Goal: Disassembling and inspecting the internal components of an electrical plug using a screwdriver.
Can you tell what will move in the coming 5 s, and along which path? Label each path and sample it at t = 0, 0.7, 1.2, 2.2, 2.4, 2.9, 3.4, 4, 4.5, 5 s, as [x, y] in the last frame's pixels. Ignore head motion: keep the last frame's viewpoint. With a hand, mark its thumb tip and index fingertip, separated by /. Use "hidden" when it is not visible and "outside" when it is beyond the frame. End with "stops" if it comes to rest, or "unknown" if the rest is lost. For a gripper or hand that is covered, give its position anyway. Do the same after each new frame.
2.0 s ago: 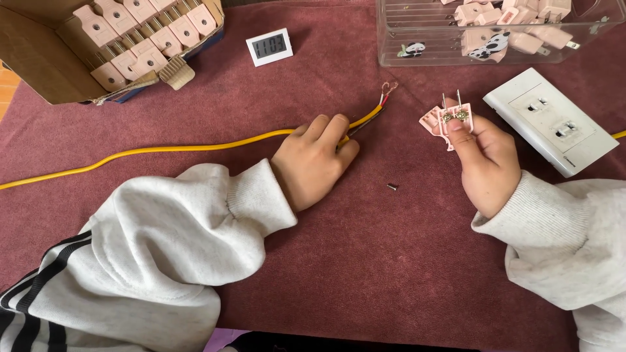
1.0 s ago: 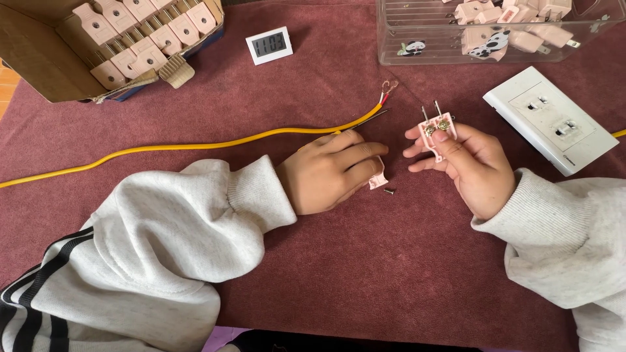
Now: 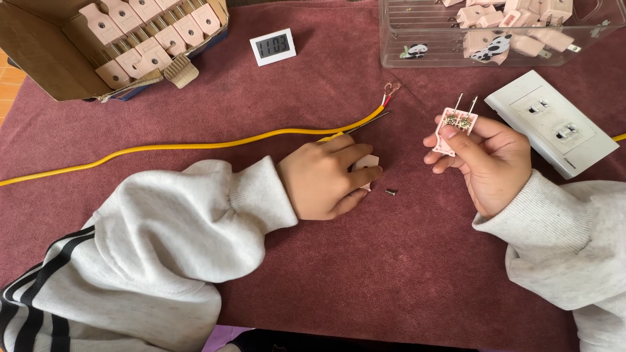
pink plug body with two prongs: [456, 127] [411, 163] [407, 173] [435, 134] [431, 137] [417, 144] [411, 148] [402, 169] [394, 175] [400, 162]
pink plug cover: [367, 168] [395, 172] [399, 177] [431, 139] [427, 141] [414, 149] [407, 153] [398, 174] [391, 181] [400, 166]
small dark screw: [391, 192] hidden hidden hidden hidden hidden hidden hidden [390, 181] [399, 165]
left hand: [364, 193]/[379, 171] [389, 199]/[390, 168] [394, 204]/[396, 172] [384, 202]/[401, 197] [383, 204]/[385, 203] [379, 209]/[368, 208] [377, 206]/[360, 208] [389, 176]/[394, 174] [384, 195]/[388, 138] [370, 162]/[365, 133]
right hand: [445, 130]/[438, 121] [423, 178]/[395, 167] [415, 187]/[392, 178] [424, 148]/[415, 135] [420, 150]/[412, 134] [412, 167]/[402, 146] [411, 173]/[399, 151] [403, 195]/[388, 167] [402, 202]/[387, 175] [408, 183]/[390, 162]

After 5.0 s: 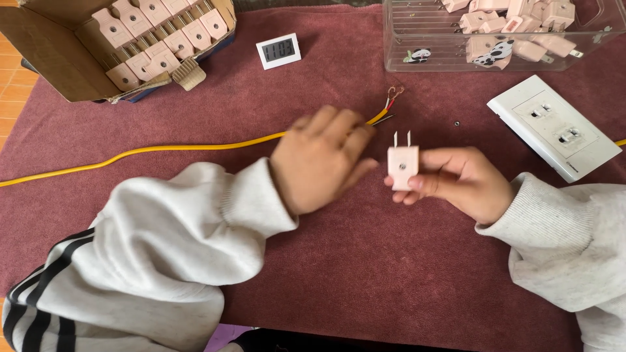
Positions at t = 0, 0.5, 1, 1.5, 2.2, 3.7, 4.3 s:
pink plug body with two prongs: [403, 163] [412, 150] [411, 149] [411, 150] [404, 158] [407, 149] [408, 149]
pink plug cover: [403, 168] [410, 153] [410, 154] [409, 155] [401, 164] [403, 154] [405, 153]
yellow and blue screwdriver: [374, 123] [349, 140] [324, 173] [361, 169] [384, 172] [386, 159] [380, 159]
small dark screw: [402, 166] [410, 152] [410, 153] [409, 155] [399, 163] [403, 153] [403, 153]
left hand: [373, 163]/[368, 134] [331, 149]/[341, 137] [332, 187]/[317, 175] [368, 178]/[344, 169] [384, 205]/[373, 202] [381, 184]/[371, 197] [378, 190]/[376, 154]
right hand: [411, 184]/[393, 164] [418, 171]/[403, 151] [419, 172]/[407, 152] [419, 172]/[406, 151] [411, 182]/[410, 168] [418, 170]/[414, 155] [419, 170]/[417, 156]

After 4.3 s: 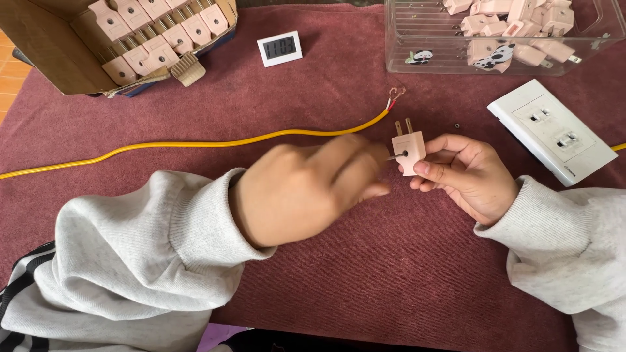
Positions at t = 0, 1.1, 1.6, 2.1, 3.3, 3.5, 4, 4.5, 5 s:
pink plug body with two prongs: [410, 150] [414, 143] [441, 130] [432, 146] [401, 166] [425, 139] [409, 164] [405, 207] [399, 197]
pink plug cover: [406, 154] [410, 147] [440, 134] [429, 154] [403, 172] [427, 143] [409, 170] [402, 213] [396, 203]
yellow and blue screwdriver: [387, 159] [375, 155] [383, 157] [371, 157] [365, 149] stops
small dark screw: [405, 154] [409, 146] [439, 133] hidden [366, 214] [366, 214] hidden hidden hidden
left hand: [383, 190]/[381, 154] [379, 176]/[372, 148] [373, 181]/[382, 163] [367, 167]/[378, 161] [377, 167]/[382, 133] [370, 209]/[375, 195] [387, 194]/[391, 184] [396, 220]/[404, 216] [394, 213]/[396, 210]
right hand: [420, 171]/[418, 157] [424, 163]/[422, 150] [440, 150]/[435, 142] [426, 173]/[428, 138] [410, 190]/[400, 166] [432, 160]/[424, 141] [413, 189]/[406, 165] [401, 233]/[391, 217] [397, 226]/[394, 209]

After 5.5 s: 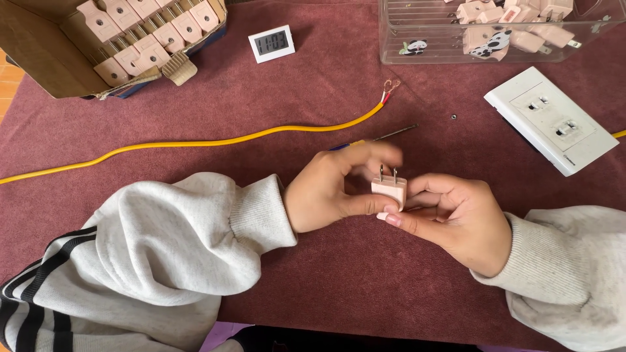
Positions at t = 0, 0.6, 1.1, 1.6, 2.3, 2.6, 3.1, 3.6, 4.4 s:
pink plug body with two prongs: [389, 192] [384, 166] [388, 174] [391, 179] [393, 175] [391, 168] [392, 175] [395, 183] [425, 133]
pink plug cover: [386, 198] [380, 171] [385, 178] [387, 183] [390, 180] [387, 173] [388, 180] [391, 188] [424, 138]
left hand: [391, 209]/[399, 160] [383, 174]/[391, 151] [384, 185]/[395, 158] [388, 190]/[390, 167] [388, 184]/[389, 161] [386, 177]/[388, 153] [389, 185]/[389, 163] [389, 187]/[391, 165] [325, 149]/[335, 142]
right hand: [390, 223]/[388, 205] [455, 129]/[456, 105] [454, 115]/[453, 117] [412, 176]/[400, 169] [413, 177]/[397, 170] [413, 181]/[396, 169] [412, 174]/[393, 165] [404, 178]/[395, 172] [425, 155]/[417, 126]

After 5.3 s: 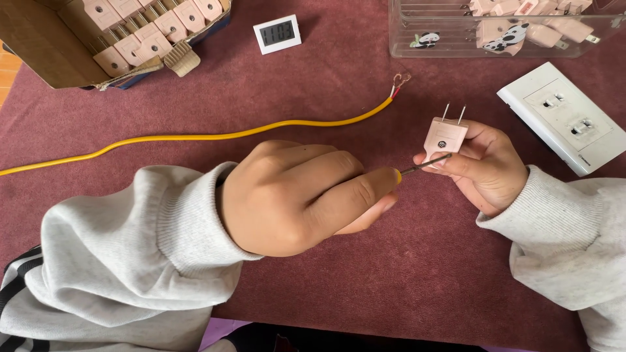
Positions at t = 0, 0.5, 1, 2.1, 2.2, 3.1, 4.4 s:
pink plug body with two prongs: [445, 139] [451, 136] [443, 135] [443, 131] [440, 133] [439, 130] [429, 161]
pink plug cover: [442, 144] [446, 142] [437, 139] [438, 135] [435, 136] [434, 133] [425, 168]
yellow and blue screwdriver: [397, 176] [384, 162] [385, 159] [390, 151] [401, 152] [392, 154] [405, 138]
small dark screw: [442, 144] [444, 142] [435, 140] [436, 136] [432, 138] [432, 134] hidden
left hand: [392, 195]/[385, 175] [384, 171]/[357, 155] [389, 178]/[376, 151] [385, 162]/[384, 165] [396, 175]/[383, 171] [388, 176]/[380, 172] [390, 188]/[399, 147]
right hand: [441, 162]/[435, 127] [434, 160]/[438, 129] [428, 158]/[432, 127] [430, 152]/[431, 130] [428, 156]/[428, 124] [429, 151]/[427, 128] [415, 183]/[421, 154]

